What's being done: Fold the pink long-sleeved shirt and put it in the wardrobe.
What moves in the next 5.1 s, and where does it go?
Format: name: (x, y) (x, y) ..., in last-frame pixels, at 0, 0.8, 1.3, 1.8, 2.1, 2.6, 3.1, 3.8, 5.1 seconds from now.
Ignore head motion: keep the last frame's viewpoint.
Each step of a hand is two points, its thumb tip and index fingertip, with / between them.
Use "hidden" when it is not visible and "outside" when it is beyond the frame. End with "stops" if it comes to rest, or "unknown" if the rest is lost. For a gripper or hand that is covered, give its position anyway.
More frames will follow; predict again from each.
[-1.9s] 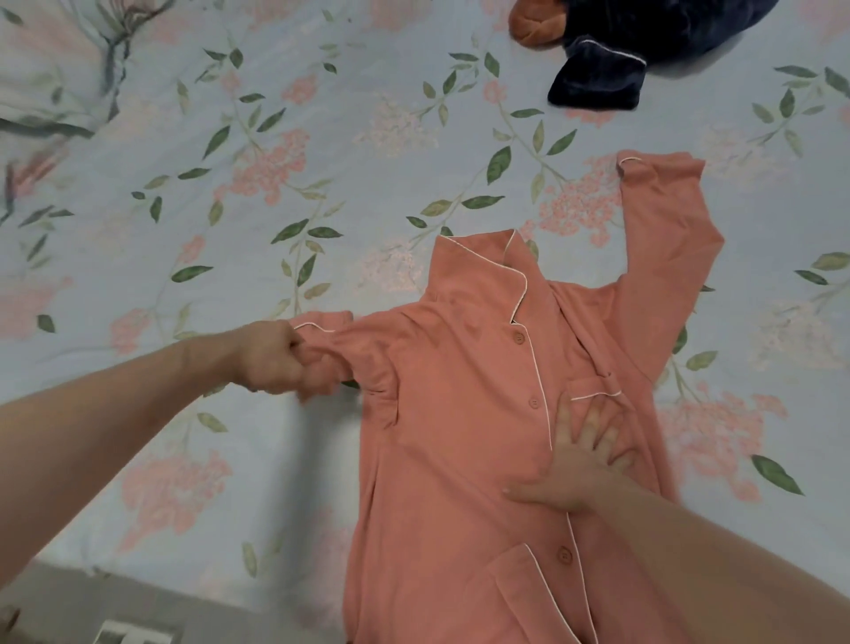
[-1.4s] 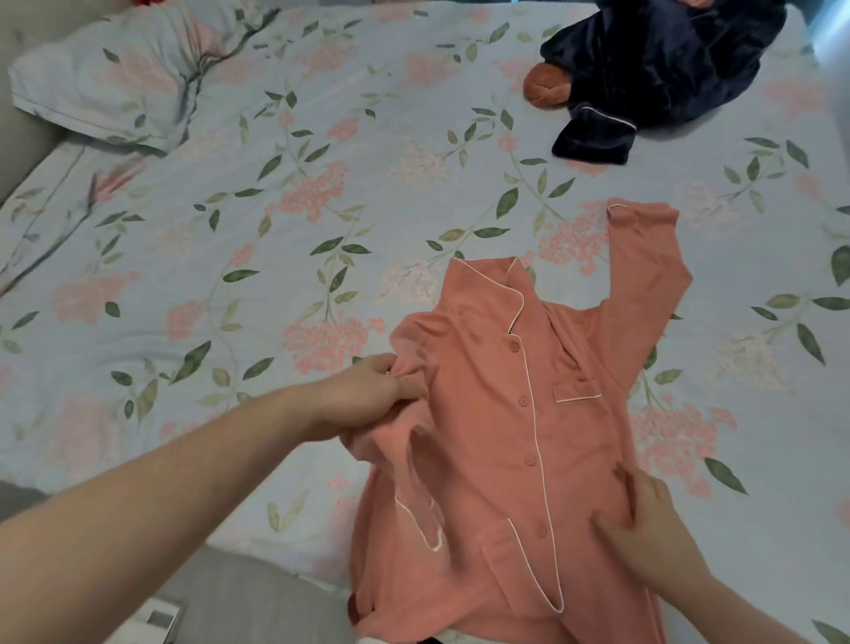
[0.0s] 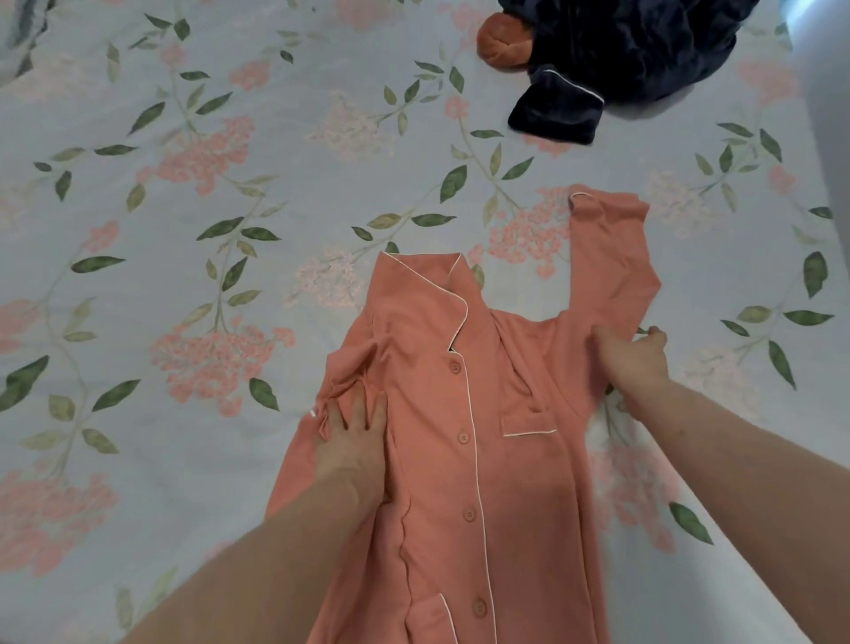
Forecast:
pink long-sleeved shirt: (445, 471) (444, 469) (434, 525) (428, 512) (426, 520) (429, 513) (427, 509) (432, 519) (425, 414)
left hand: (382, 489)/(376, 388) (381, 488)/(376, 387) (386, 495)/(374, 394) (364, 587)/(356, 520) (361, 564)/(334, 501) outside outside/(372, 612) (353, 573)/(367, 568) (352, 240)/(356, 239)
right hand: (597, 327)/(650, 331) (621, 278)/(625, 257) (589, 449)/(585, 475) (507, 554)/(548, 475) (493, 487)/(485, 473) outside outside outside (527, 250)/(508, 248)

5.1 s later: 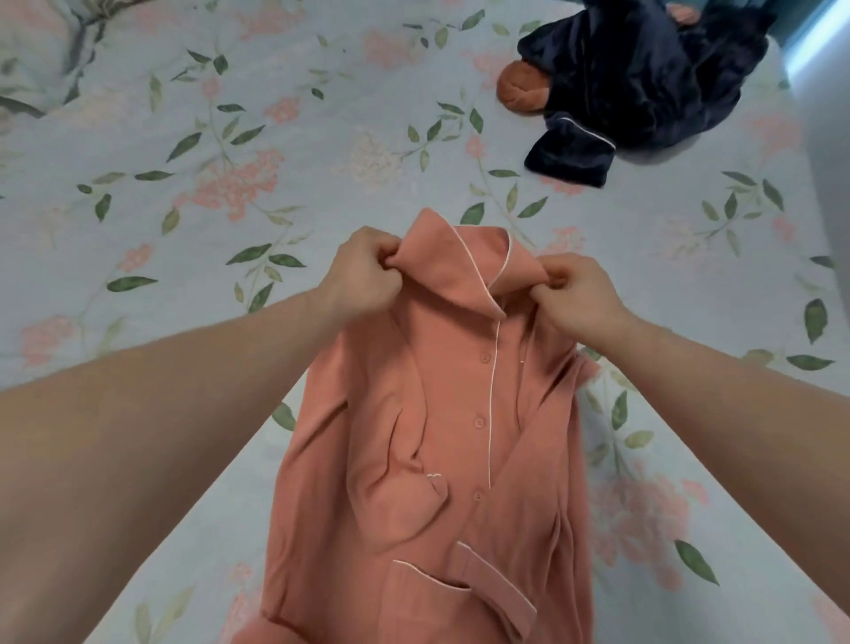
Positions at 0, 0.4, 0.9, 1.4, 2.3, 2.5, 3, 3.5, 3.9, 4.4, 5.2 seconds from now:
pink long-sleeved shirt: (445, 445) (435, 512) (439, 521) (436, 502) (436, 527) (435, 531) (431, 526) (438, 520) (446, 439) (465, 444) (464, 438)
left hand: (384, 279)/(387, 279) (380, 439)/(399, 433) (420, 492)/(431, 456) (411, 495)/(388, 421) (397, 490)/(390, 418) (340, 555)/(297, 496) outside (275, 535)/(291, 532) (309, 352)/(315, 355) (466, 456)/(458, 384) (460, 433)/(453, 394)
right hand: (545, 294)/(526, 289) (545, 445)/(511, 432) (497, 472)/(507, 424) (468, 479)/(536, 437) (484, 519)/(516, 457) (519, 568)/(575, 519) outside (598, 572)/(605, 542) (598, 355)/(577, 367) (525, 412)/(566, 371) (521, 400)/(563, 363)

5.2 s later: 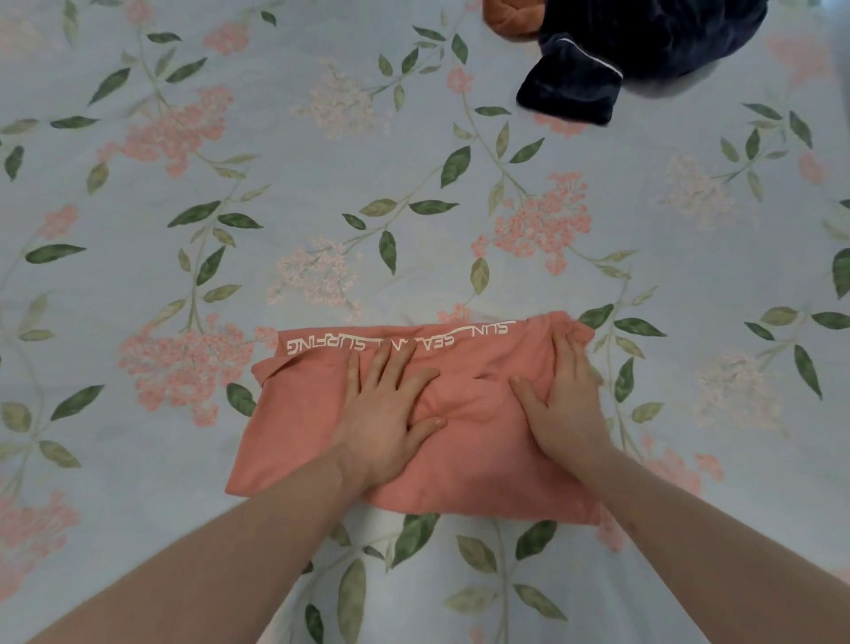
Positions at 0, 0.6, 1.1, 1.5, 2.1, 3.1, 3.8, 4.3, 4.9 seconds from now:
pink long-sleeved shirt: (452, 418) (455, 393) (426, 408) (428, 406) (448, 407) (428, 409) (375, 412) (312, 416) (324, 388)
left hand: (446, 414)/(438, 369) (416, 323)/(404, 316) (481, 400)/(474, 354) (464, 383)/(462, 345) (445, 357)/(450, 352) (485, 421)/(465, 357) (370, 426)/(380, 363) (285, 397)/(281, 381) (245, 379)/(221, 338)
right hand: (515, 374)/(563, 330) (574, 325)/(579, 331) (550, 330)/(548, 360) (558, 335)/(554, 371) (557, 330)/(553, 370) (538, 370)/(556, 363) (430, 339)/(448, 335) (301, 403)/(304, 357) (281, 459)/(273, 425)

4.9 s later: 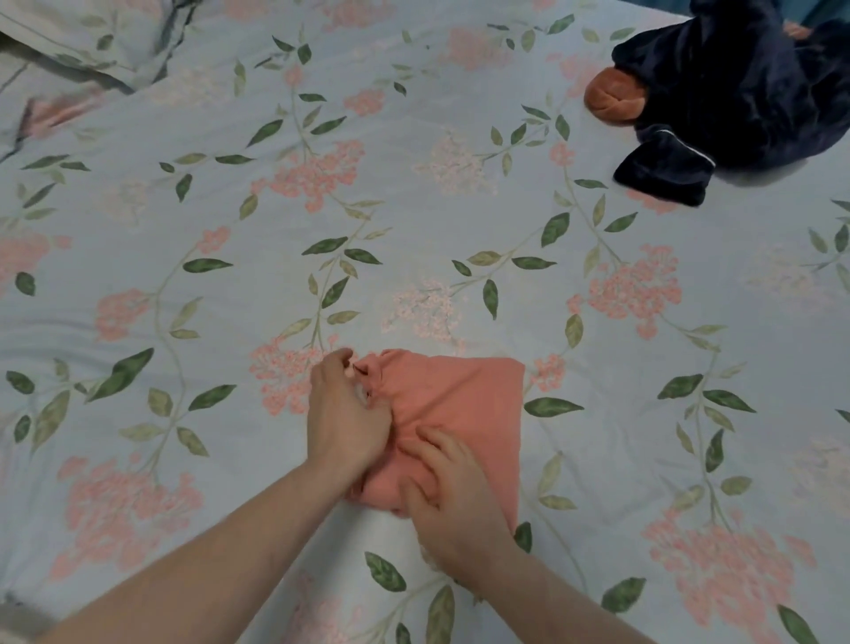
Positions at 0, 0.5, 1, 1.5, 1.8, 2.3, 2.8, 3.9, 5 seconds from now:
pink long-sleeved shirt: (445, 418) (435, 420) (433, 421) (448, 444) outside hidden hidden hidden hidden
left hand: (374, 400)/(356, 360) (425, 419)/(405, 365) (426, 419)/(404, 369) (431, 437)/(405, 382) outside/(404, 525) unknown
right hand: (413, 477)/(397, 445) (460, 423)/(487, 380) (466, 424)/(484, 384) (475, 431)/(514, 392) (550, 612)/(572, 502) unknown

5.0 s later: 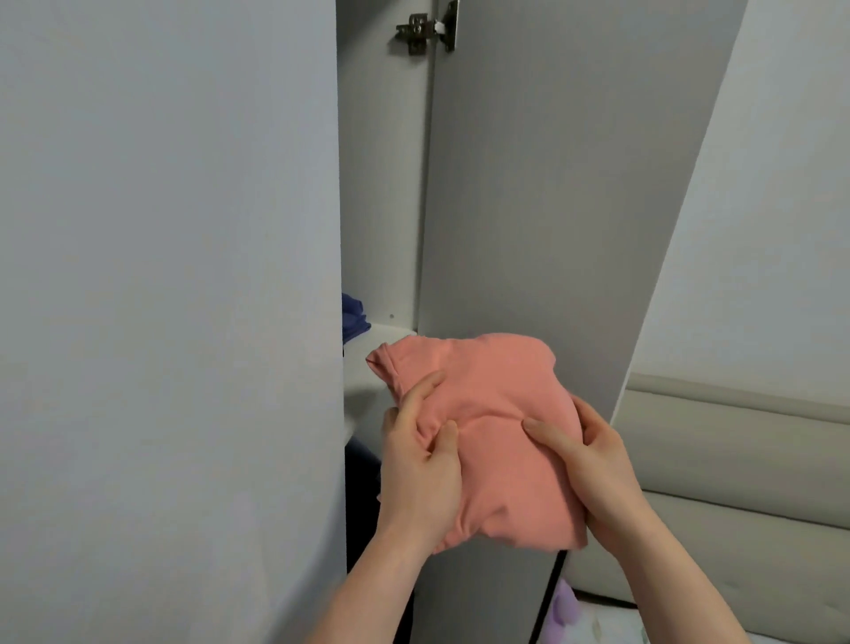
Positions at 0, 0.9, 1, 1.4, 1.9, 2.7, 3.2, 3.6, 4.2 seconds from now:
pink long-sleeved shirt: (485, 438) (374, 283) (359, 272) (326, 231) (309, 287) (308, 292) (314, 298) stops
left hand: (447, 422)/(449, 370) (363, 280)/(347, 236) (355, 265)/(334, 225) (308, 228)/(290, 192) (316, 286)/(278, 263) (325, 316)/(303, 296) (362, 332)/(335, 305) (405, 364)/(387, 336) (461, 443)/(444, 405)
right hand: (519, 425)/(539, 390) (386, 281)/(393, 264) (378, 268)/(379, 254) (330, 224)/(331, 210) (321, 280)/(308, 258) (335, 294)/(314, 290) (361, 302)/(350, 292) (421, 339)/(411, 316) (544, 479)/(536, 443)

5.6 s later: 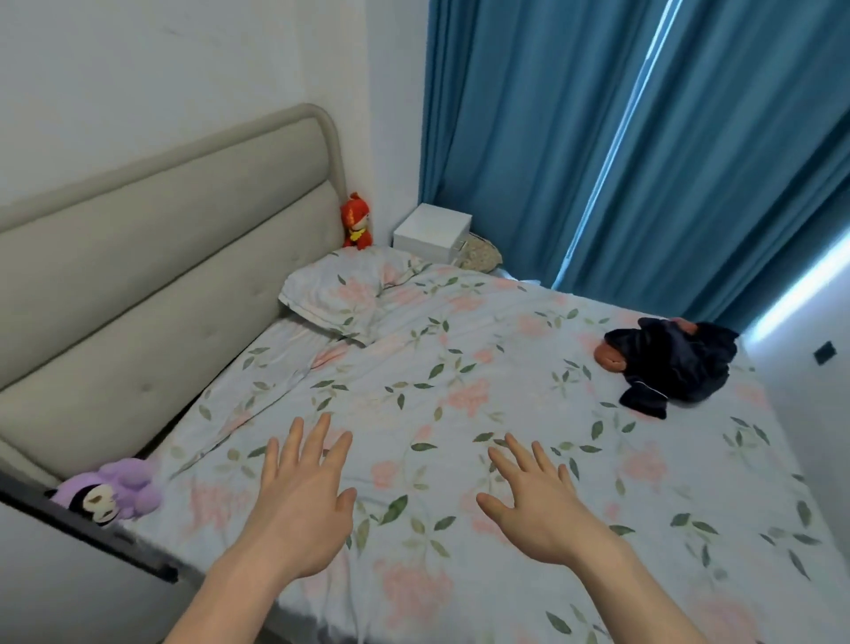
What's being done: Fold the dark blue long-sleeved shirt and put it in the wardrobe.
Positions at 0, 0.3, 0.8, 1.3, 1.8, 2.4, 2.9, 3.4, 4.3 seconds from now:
left hand: (352, 471)/(343, 414) (539, 520)/(530, 458) outside outside outside outside outside outside outside
right hand: (480, 486)/(492, 438) (678, 575)/(680, 520) outside outside outside outside outside outside outside

